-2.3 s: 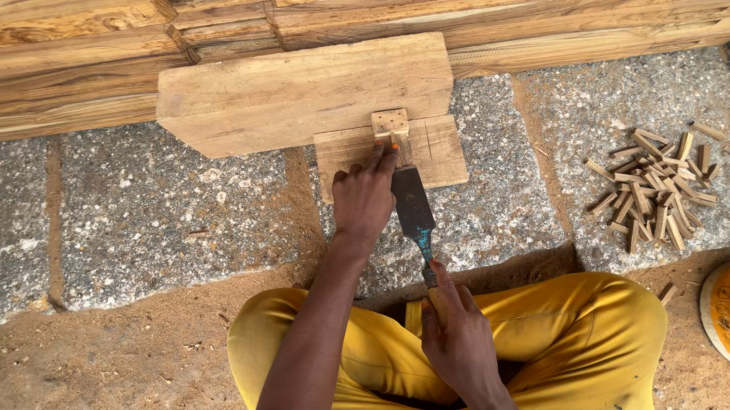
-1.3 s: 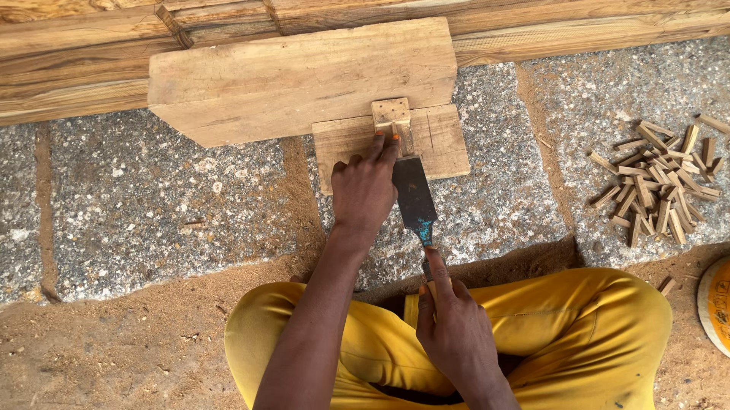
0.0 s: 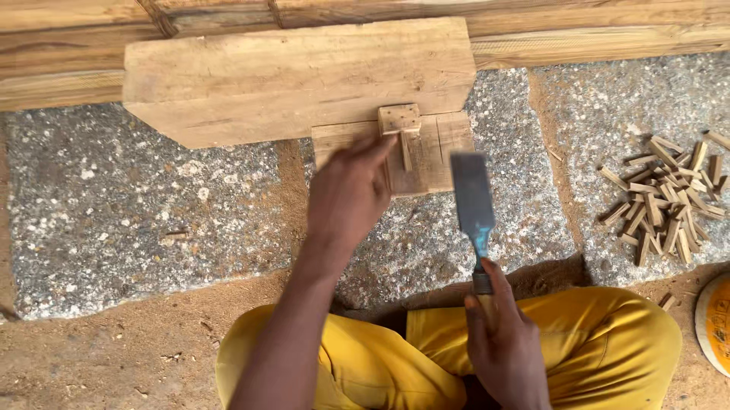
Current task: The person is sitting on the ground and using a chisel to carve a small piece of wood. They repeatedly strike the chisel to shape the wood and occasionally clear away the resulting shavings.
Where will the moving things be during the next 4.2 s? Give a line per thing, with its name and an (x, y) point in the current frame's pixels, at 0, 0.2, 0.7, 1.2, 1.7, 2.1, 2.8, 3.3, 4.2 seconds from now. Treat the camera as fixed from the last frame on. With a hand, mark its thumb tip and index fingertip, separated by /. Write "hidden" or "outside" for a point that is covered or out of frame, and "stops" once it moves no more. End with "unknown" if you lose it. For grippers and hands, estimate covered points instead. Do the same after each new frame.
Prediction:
wide chisel with wooden handle: (479, 237) (457, 253) (440, 251) stops
left hand: (369, 173)/(395, 136) (374, 181)/(409, 150) (388, 184)/(400, 159) (389, 185)/(403, 152) (391, 185)/(402, 152) stops
right hand: (471, 301)/(490, 261) (455, 321)/(470, 278) (443, 324)/(452, 270) (439, 319)/(449, 271) stops

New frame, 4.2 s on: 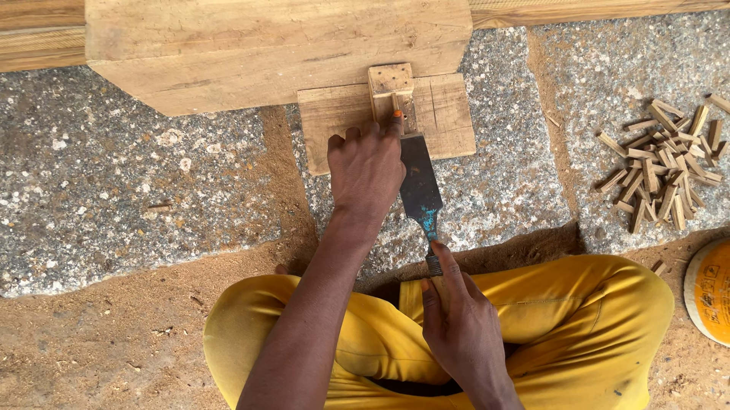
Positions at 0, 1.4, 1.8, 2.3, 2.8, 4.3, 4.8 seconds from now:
wide chisel with wooden handle: (427, 219) (429, 219) (429, 218) (434, 217) (440, 213) (412, 168) (445, 213)
left hand: (387, 155)/(391, 119) (386, 153)/(390, 116) (386, 152)/(392, 117) (386, 151)/(392, 117) (385, 152)/(388, 116) (466, 138)/(487, 122) (370, 153)/(397, 104)
right hand: (426, 288)/(440, 241) (427, 288)/(440, 241) (428, 288)/(441, 243) (434, 275)/(443, 237) (447, 272)/(451, 231) (408, 224)/(420, 185) (444, 281)/(456, 234)

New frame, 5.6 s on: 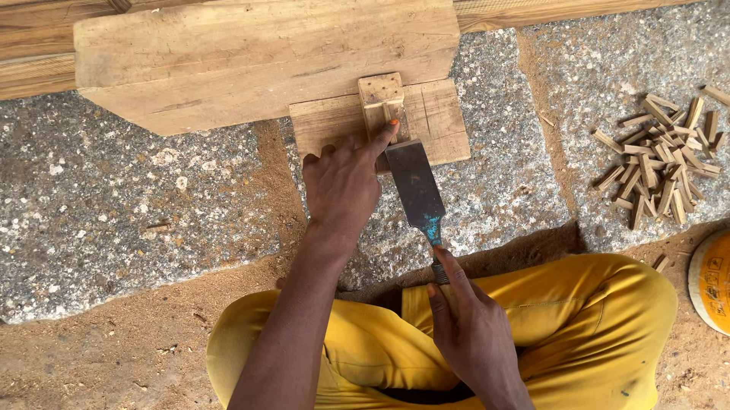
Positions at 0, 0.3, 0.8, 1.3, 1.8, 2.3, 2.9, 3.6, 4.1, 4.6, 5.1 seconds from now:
wide chisel with wooden handle: (431, 228) (429, 228) (428, 229) (426, 226) (423, 227) (422, 227) (423, 226) (421, 222) (410, 207) (394, 183) (438, 228)
left hand: (361, 167)/(389, 124) (363, 167)/(390, 125) (362, 171)/(387, 128) (366, 168)/(385, 127) (368, 169)/(385, 126) (372, 167)/(385, 125) (375, 166)/(387, 125) (395, 160)/(420, 120) (470, 203)/(507, 183) (458, 144)/(483, 136) (370, 155)/(386, 116)
right hand: (431, 293)/(441, 243) (430, 290)/(441, 244) (429, 288)/(438, 247) (428, 290)/(438, 246) (425, 291)/(435, 247) (425, 294)/(435, 243) (424, 292)/(434, 243) (421, 286)/(433, 238) (411, 272)/(426, 231) (393, 242)/(404, 193) (435, 290)/(447, 243)

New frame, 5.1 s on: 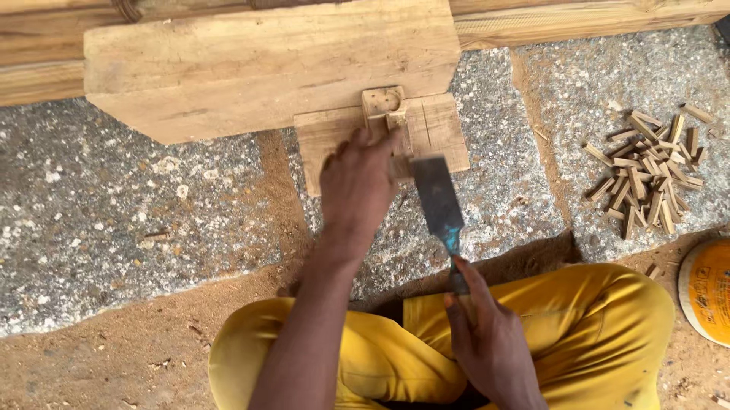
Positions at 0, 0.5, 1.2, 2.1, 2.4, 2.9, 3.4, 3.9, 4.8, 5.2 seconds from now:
wide chisel with wooden handle: (451, 238) (438, 230) (432, 227) (419, 196) (420, 185) (460, 193) (471, 165) (479, 229) (469, 231) (465, 233)
left hand: (383, 165)/(400, 128) (380, 162)/(397, 141) (385, 171)/(397, 140) (409, 180)/(414, 152) (407, 180)/(417, 139) (383, 142)/(382, 106) (401, 166)/(396, 141) (381, 152)/(400, 132) (386, 159)/(390, 149) (390, 155)/(399, 141)
right hand: (448, 299)/(459, 253) (438, 293)/(449, 248) (430, 288)/(441, 235) (415, 253)/(426, 214) (413, 247)/(427, 201) (449, 248)/(463, 213) (466, 225)/(478, 188) (473, 281)/(485, 251) (466, 285)/(476, 251) (462, 288)/(470, 255)

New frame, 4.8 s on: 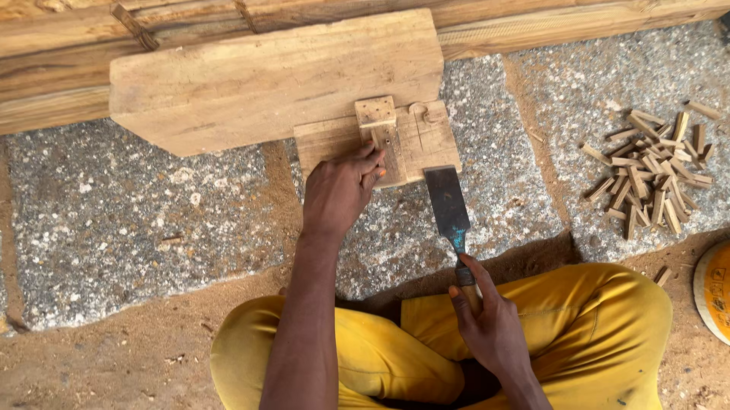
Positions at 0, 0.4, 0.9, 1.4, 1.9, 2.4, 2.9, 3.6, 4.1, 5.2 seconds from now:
wide chisel with wooden handle: (456, 238) (452, 240) (436, 241) (433, 241) (422, 235) (422, 234) (423, 234) (426, 227) (414, 223) (445, 226)
left hand: (373, 171)/(378, 161) (376, 167)/(385, 153) (370, 162)/(386, 151) (376, 166)/(384, 151) (379, 177)/(383, 147) (375, 172)/(383, 148) (375, 171)/(383, 149) (374, 177)/(381, 149) (447, 205)/(476, 178) (359, 170)/(383, 137)
right hand: (453, 291)/(464, 257) (449, 295)/(458, 262) (437, 301)/(447, 257) (434, 300)/(444, 257) (427, 290)/(433, 252) (428, 290)/(434, 250) (429, 289)/(433, 249) (437, 278)/(436, 236) (426, 280)/(433, 240) (448, 279)/(457, 240)

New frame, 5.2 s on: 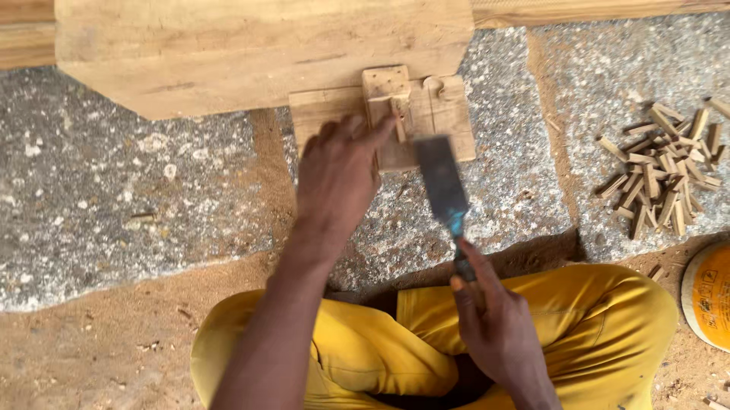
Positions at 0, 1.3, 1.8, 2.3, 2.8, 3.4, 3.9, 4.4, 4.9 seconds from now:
wide chisel with wooden handle: (454, 222) (428, 213) (410, 182) (451, 218) (438, 224) (425, 212) (410, 193) (426, 186) (445, 223)
small wooden peg: (399, 123) (388, 117) (388, 115) (387, 113) (394, 114) (393, 108) (393, 108) (389, 113) (386, 117)
left hand: (361, 152)/(392, 115) (428, 193)/(430, 167) (410, 163)/(419, 133) (371, 151)/(391, 118) (376, 163)/(395, 119) (394, 171)/(418, 126) (411, 170)/(410, 139) (372, 147)/(382, 105) (374, 148)/(377, 92)
right hand: (454, 281)/(464, 237) (431, 274)/(445, 234) (407, 239)/(421, 205) (449, 279)/(461, 241) (439, 286)/(450, 246) (419, 275)/(434, 224) (412, 249)/(419, 213) (423, 246)/(436, 210) (443, 281)/(456, 242)

